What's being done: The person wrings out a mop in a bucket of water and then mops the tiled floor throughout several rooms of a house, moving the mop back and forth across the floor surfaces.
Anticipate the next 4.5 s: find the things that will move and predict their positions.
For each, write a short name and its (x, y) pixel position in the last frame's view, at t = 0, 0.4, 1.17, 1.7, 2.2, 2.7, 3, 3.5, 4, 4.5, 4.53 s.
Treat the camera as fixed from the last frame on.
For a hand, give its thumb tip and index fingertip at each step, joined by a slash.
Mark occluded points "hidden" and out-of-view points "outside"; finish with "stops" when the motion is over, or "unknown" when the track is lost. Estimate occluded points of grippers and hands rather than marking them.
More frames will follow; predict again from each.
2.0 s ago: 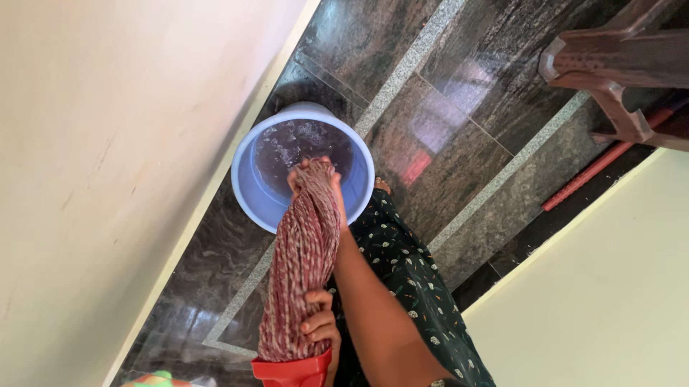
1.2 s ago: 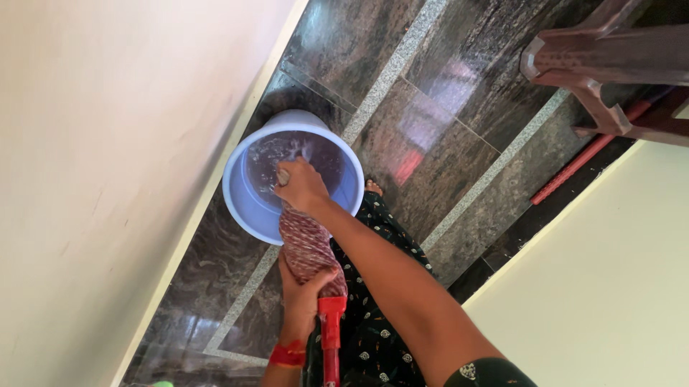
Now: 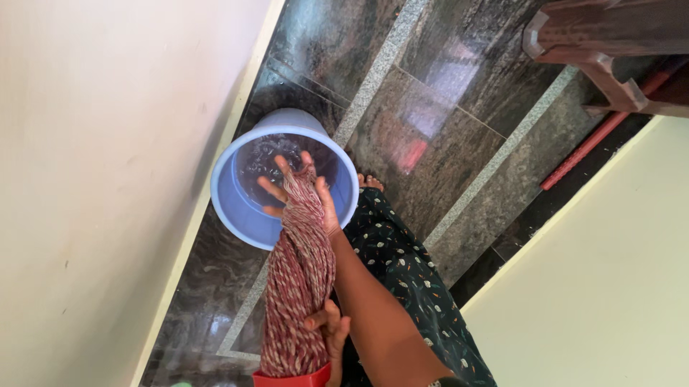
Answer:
red-handled string mop: (298, 285) (311, 301) (336, 278) (336, 278) (337, 280) (293, 282) (301, 272) (309, 282) (334, 312) (337, 278) (336, 276)
left hand: (284, 319)/(327, 300) (288, 337)/(326, 297) (337, 255)/(298, 231) (332, 241)/(297, 221) (333, 242)/(298, 221) (270, 283)/(305, 264) (268, 301)/(314, 286) (276, 341)/(319, 315) (360, 334)/(337, 287) (323, 243)/(290, 229) (323, 241)/(288, 228)
right hand: (323, 181)/(304, 158) (287, 205)/(299, 189) (256, 194)/(266, 190) (256, 160)/(275, 171) (260, 163)/(277, 171) (295, 144)/(292, 156) (337, 168)/(279, 186) (304, 202)/(291, 186) (287, 304)/(245, 256) (282, 225)/(272, 206) (281, 221)/(274, 202)

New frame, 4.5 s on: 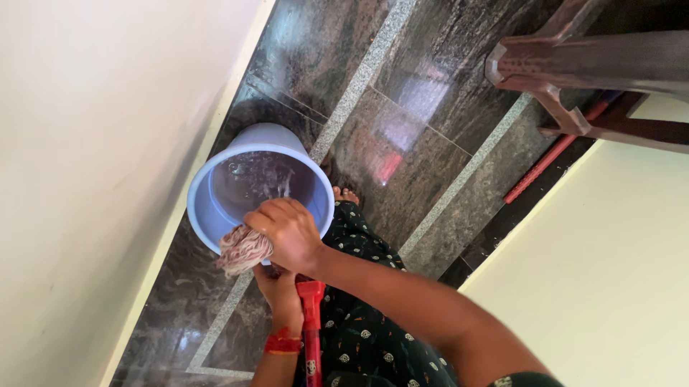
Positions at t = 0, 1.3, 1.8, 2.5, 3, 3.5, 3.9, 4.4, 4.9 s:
red-handled string mop: (309, 290) (287, 284) (290, 356) (302, 308) (295, 289) (294, 264) (382, 270) (347, 310) outside
left hand: (297, 256)/(262, 243) (274, 363)/(308, 315) (336, 368)/(326, 324) (292, 254)/(291, 245) (277, 242)/(268, 235) (275, 254)/(292, 226) (396, 361)/(368, 305) outside/(277, 330) outside
right hand: (255, 238)/(249, 219) (297, 203)/(279, 188) (231, 378)/(196, 335) (240, 258)/(218, 250) (244, 234)/(236, 222) (372, 237)/(313, 247) (385, 271)/(354, 303) (447, 225)/(403, 264) (445, 236)/(438, 255)

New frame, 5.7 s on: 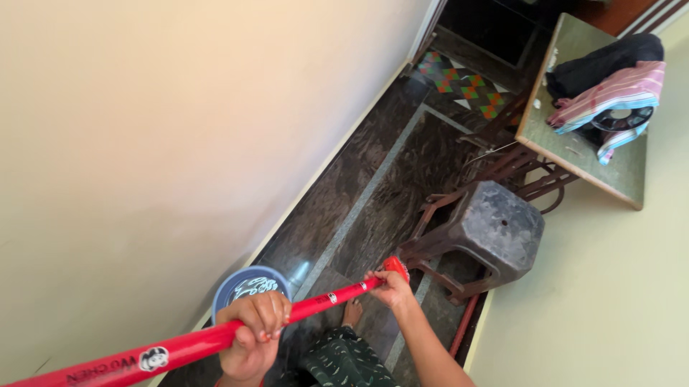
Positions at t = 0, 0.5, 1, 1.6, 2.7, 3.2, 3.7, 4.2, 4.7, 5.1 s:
red-handled string mop: (307, 307) (367, 240) (399, 172) (405, 60) outside outside outside outside outside outside
left hand: (238, 336)/(258, 340) (346, 233)/(349, 246) (429, 117)/(420, 135) (461, 15)/(453, 23) outside outside outside outside outside outside
right hand: (374, 271)/(373, 268) (385, 225)/(386, 225) (407, 177)/(406, 176) (429, 112)/(425, 111) outside outside outside outside outside outside

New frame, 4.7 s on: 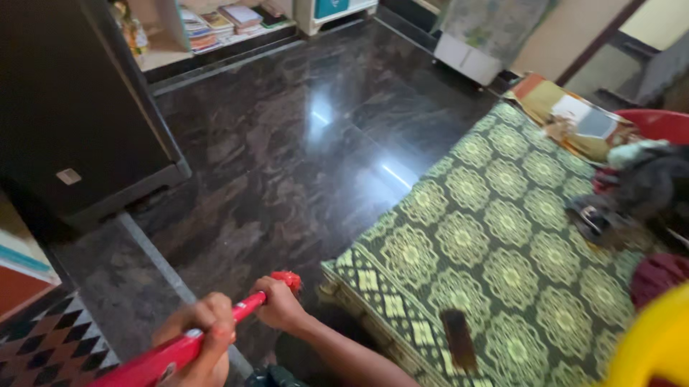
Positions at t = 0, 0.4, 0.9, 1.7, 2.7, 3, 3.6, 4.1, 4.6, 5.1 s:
red-handled string mop: (210, 330) (216, 185) (296, 103) (395, 35) (475, 2) outside (559, 10) (610, 10) (668, 10) (680, 9)
left hand: (229, 323)/(216, 339) (241, 148)/(230, 152) (325, 49)/(321, 61) outside outside outside outside outside outside outside
right hand: (258, 302)/(253, 297) (276, 198)/(271, 193) (352, 150)/(353, 149) (413, 78)/(416, 78) (483, 47)/(487, 46) (509, 41)/(511, 40) (556, 55)/(558, 53) (606, 53)/(608, 54) (651, 42)/(658, 41) (655, 48)/(657, 48)

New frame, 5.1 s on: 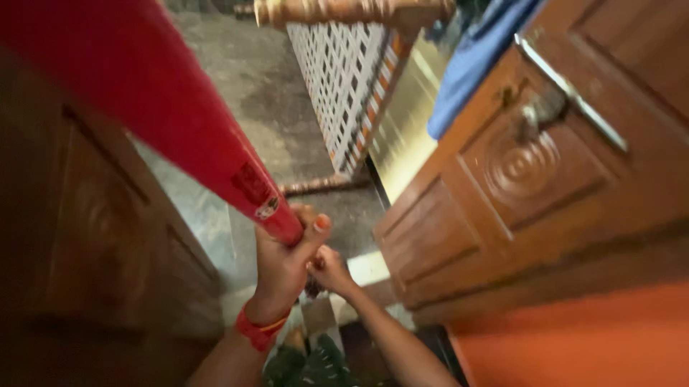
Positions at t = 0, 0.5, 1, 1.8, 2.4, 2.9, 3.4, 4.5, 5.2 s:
red-handled string mop: (269, 210) (225, 77) (134, 60) (40, 44) outside outside outside outside outside
left hand: (324, 217)/(306, 240) (256, 55)/(253, 76) (169, 8)/(174, 28) outside outside outside outside outside outside
right hand: (307, 264)/(309, 254) (263, 159)/(257, 145) (218, 121)/(218, 115) (141, 75)/(137, 71) outside (1, 12)/outside outside outside outside

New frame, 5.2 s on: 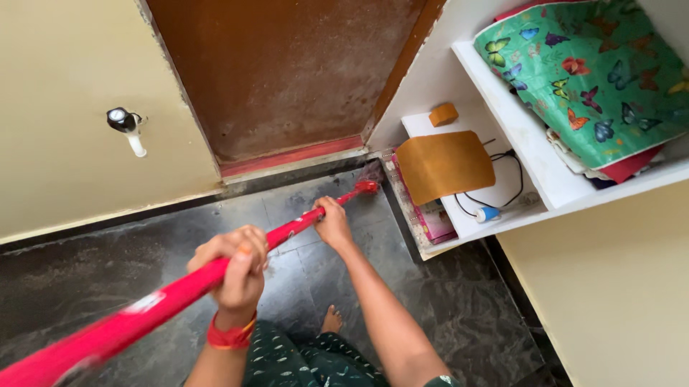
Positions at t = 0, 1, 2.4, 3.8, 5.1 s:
red-handled string mop: (264, 243) (320, 264) (120, 378) (275, 326) (267, 346)
left hand: (241, 256)/(239, 268) (346, 256)/(321, 269) outside outside (294, 355)/(284, 364)
right hand: (311, 213)/(317, 209) (328, 230)/(335, 234) (185, 327)/(193, 320) (283, 267)/(293, 271) (339, 312)/(341, 310)

